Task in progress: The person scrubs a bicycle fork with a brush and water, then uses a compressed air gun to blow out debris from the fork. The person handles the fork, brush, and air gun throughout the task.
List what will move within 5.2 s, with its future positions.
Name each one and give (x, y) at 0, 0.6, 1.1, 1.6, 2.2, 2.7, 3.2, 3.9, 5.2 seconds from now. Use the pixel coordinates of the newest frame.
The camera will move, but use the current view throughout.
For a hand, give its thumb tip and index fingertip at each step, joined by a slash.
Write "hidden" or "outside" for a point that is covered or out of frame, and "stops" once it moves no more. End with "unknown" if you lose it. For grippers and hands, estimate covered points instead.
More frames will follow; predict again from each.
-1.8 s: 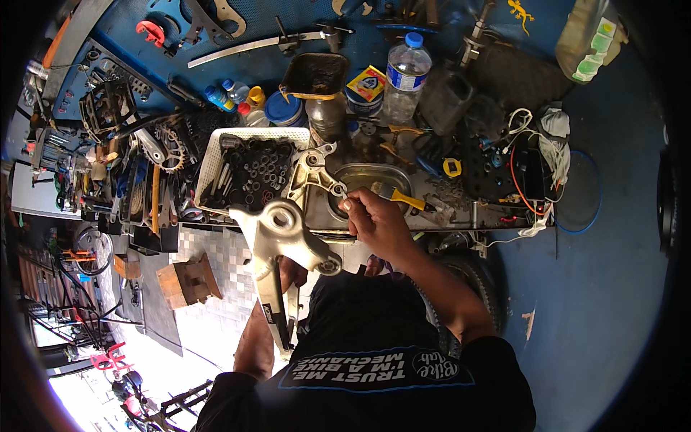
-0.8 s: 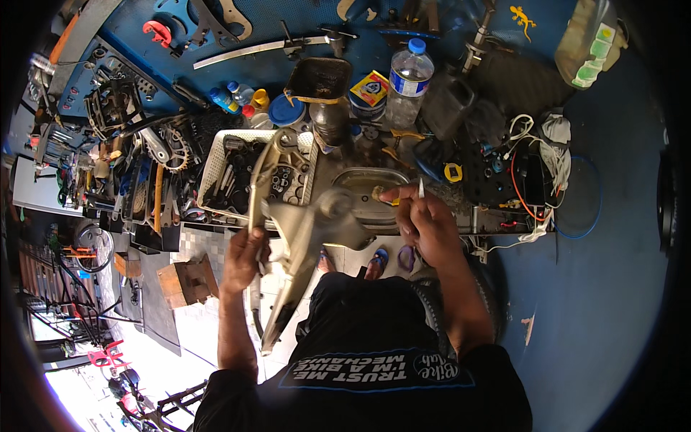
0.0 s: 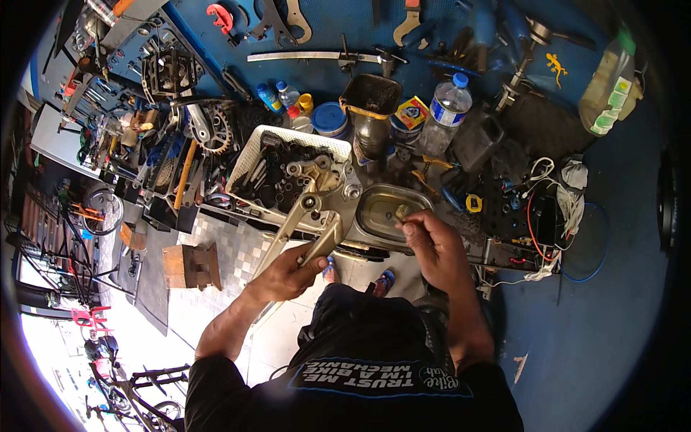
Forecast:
silver bicycle rear fork: (297, 232) (285, 230) (284, 229) (285, 230) (289, 234) (309, 240) (309, 244) (288, 233) (327, 278)
small pointed metal blade tool: (402, 224) (332, 219) (333, 215) (340, 215) (342, 214) (362, 215) (395, 209) (425, 203) hidden
left hand: (325, 262)/(324, 264) (330, 263)/(321, 258) (332, 262)/(323, 258) (334, 261)/(323, 256) (340, 261)/(329, 258) (351, 267)/(343, 265) (349, 283)/(341, 272) (313, 258)/(325, 232) (354, 275)/(331, 273)
right hand: (407, 227)/(402, 225) (347, 226)/(344, 215) (342, 222)/(340, 210) (352, 220)/(351, 212) (350, 220)/(352, 212) (363, 220)/(365, 211) (410, 215)/(408, 208) (421, 209)/(421, 202) (444, 216)/(446, 210)

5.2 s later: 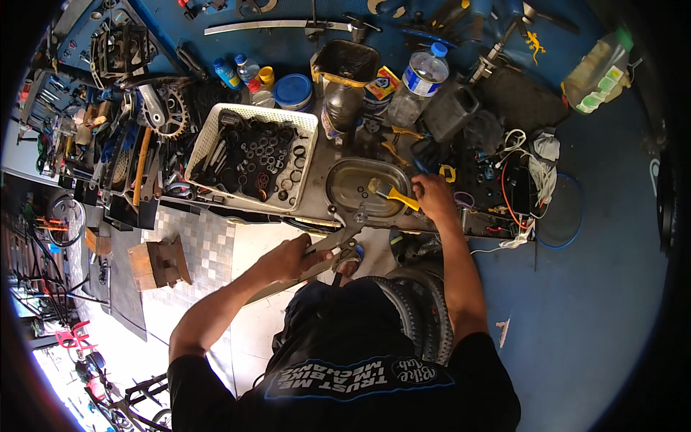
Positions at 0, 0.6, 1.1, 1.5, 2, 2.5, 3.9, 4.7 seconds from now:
silver bicycle rear fork: (302, 262) (307, 243) (303, 241) (301, 240) (303, 246) stops
yellow-handled brush: (395, 194) (396, 176) (360, 150) (353, 139) (332, 137) (325, 143) stops
left hand: (330, 256)/(304, 256) (332, 240)/(321, 228) (345, 233)/(323, 231) (345, 229)/(318, 229) (349, 233)/(319, 230) stops
right hand: (416, 188)/(416, 181) (399, 194)/(406, 177) (373, 176)/(388, 175) (365, 172)/(375, 172) (352, 179)/(359, 176) (352, 181)/(357, 178) (348, 179)/(357, 177) (347, 186)/(353, 184)

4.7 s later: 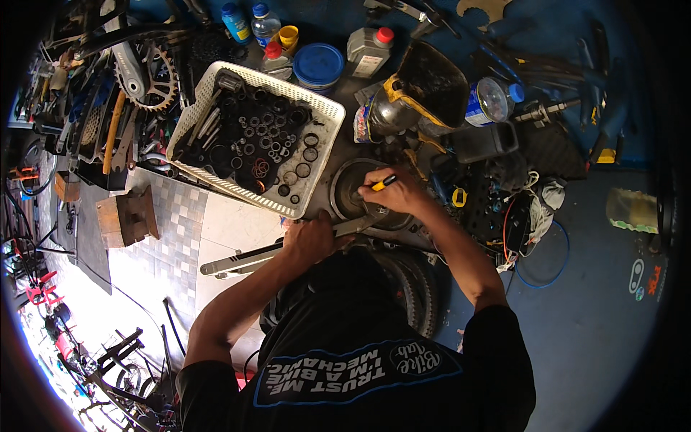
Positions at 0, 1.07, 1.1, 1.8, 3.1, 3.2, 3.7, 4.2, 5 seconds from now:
yellow-handled brush: (379, 186) (375, 192) (378, 193) (376, 192) (379, 186) (382, 181) (398, 196) (373, 177) (373, 177)
right hand: (361, 191)/(366, 188) (361, 197)/(367, 192) (361, 197)/(368, 192) (361, 195)/(367, 188) (359, 182)/(374, 181) (362, 183)/(376, 182) (387, 195)/(400, 181) (378, 194)/(367, 190) (376, 197)/(362, 188)

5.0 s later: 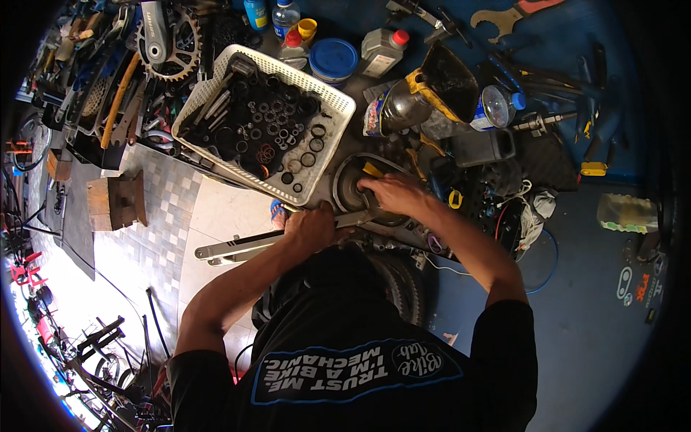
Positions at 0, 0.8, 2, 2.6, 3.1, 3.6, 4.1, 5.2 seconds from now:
silver bicycle rear fork: (296, 234) (296, 234) (296, 234) (285, 233) (242, 270) (172, 310) (131, 285) (272, 308)
left hand: (352, 232)/(320, 218) (353, 232)/(321, 218) (355, 232)/(322, 218) (351, 239)/(330, 232) (290, 276)/(267, 257) (171, 288)/(167, 289) (137, 287)/(135, 286) (298, 268)/(290, 276)
right hand: (376, 194)/(362, 184) (369, 187)/(368, 185) (364, 192)/(365, 185) (388, 180)/(394, 176) (377, 184)/(379, 176) (170, 243)/(171, 233) (154, 278)/(154, 265) (286, 338)/(280, 332)

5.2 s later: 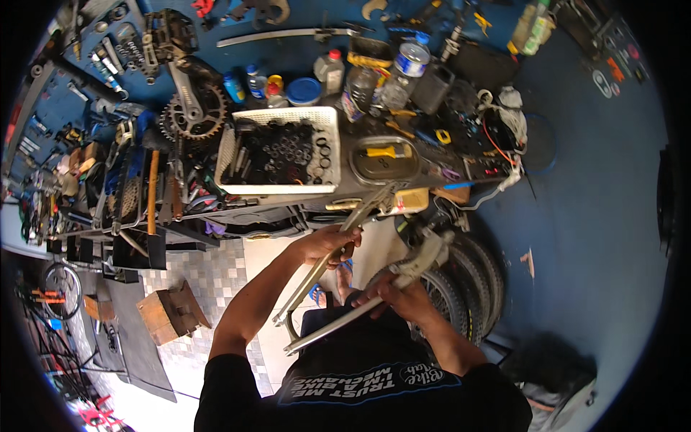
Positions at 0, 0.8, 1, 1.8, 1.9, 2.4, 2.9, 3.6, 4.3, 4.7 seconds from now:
silver bicycle rear fork: (354, 275) (345, 255) (342, 275) (399, 234) (400, 231) (395, 227) (396, 225) (398, 228) (396, 233) (400, 238)
yellow-handled brush: (384, 151) (384, 151) (384, 151) (370, 160) (368, 159) (386, 153) (392, 153) (395, 154) (394, 153) (389, 149)
left hand: (357, 229)/(356, 248) (341, 282)/(340, 248) (338, 285)/(331, 264) (395, 216)/(400, 228) (395, 212)/(399, 224) (386, 207)/(389, 218) (390, 208)/(393, 220) (393, 208)/(393, 221) (401, 205)/(391, 213) (395, 201)/(391, 214)
right hand: (378, 288)/(372, 290) (333, 283)/(317, 280) (369, 288)/(340, 265) (379, 164)/(378, 155) (378, 163)/(376, 154) (382, 156)/(380, 151) (383, 153)/(390, 155) (387, 157)/(395, 155) (387, 155)/(396, 154) (385, 155)/(383, 149)

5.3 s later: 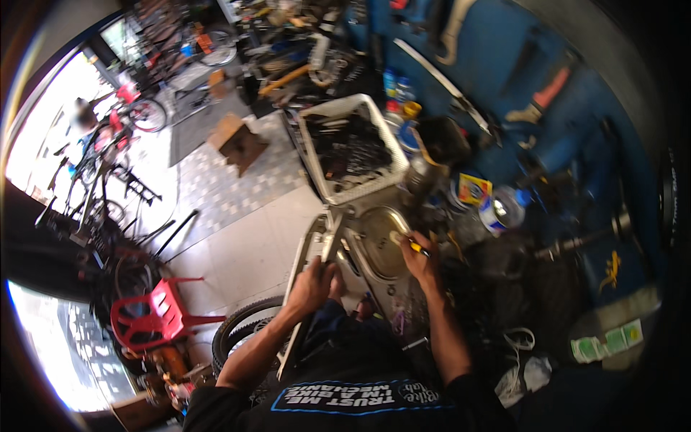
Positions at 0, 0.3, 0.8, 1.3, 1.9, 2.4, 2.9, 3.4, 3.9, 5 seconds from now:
silver bicycle rear fork: (313, 272) (317, 275) (318, 274) (319, 274) (318, 273) (318, 275) (318, 276) (318, 278) (319, 271) (324, 261)
yellow-handled brush: (411, 244) (392, 259) (390, 263) (393, 260) (390, 257) (387, 259) (383, 262) (384, 262) (399, 258) (412, 257)
left hand: (333, 268)/(324, 269) (337, 266)/(326, 269) (337, 266)/(325, 270) (340, 267)/(327, 270) (339, 269)/(326, 271) (339, 270)/(326, 273) (340, 272)/(327, 274) (338, 273)/(326, 275) (335, 279)/(324, 280) (352, 264)/(338, 265)
right hand: (402, 239)/(405, 239) (379, 249)/(381, 240) (380, 252)/(382, 242) (382, 254)/(384, 242) (379, 248)/(382, 240) (375, 252)/(378, 244) (376, 253)/(378, 247) (376, 255)/(378, 247) (392, 254)/(396, 250) (404, 248)/(405, 253)

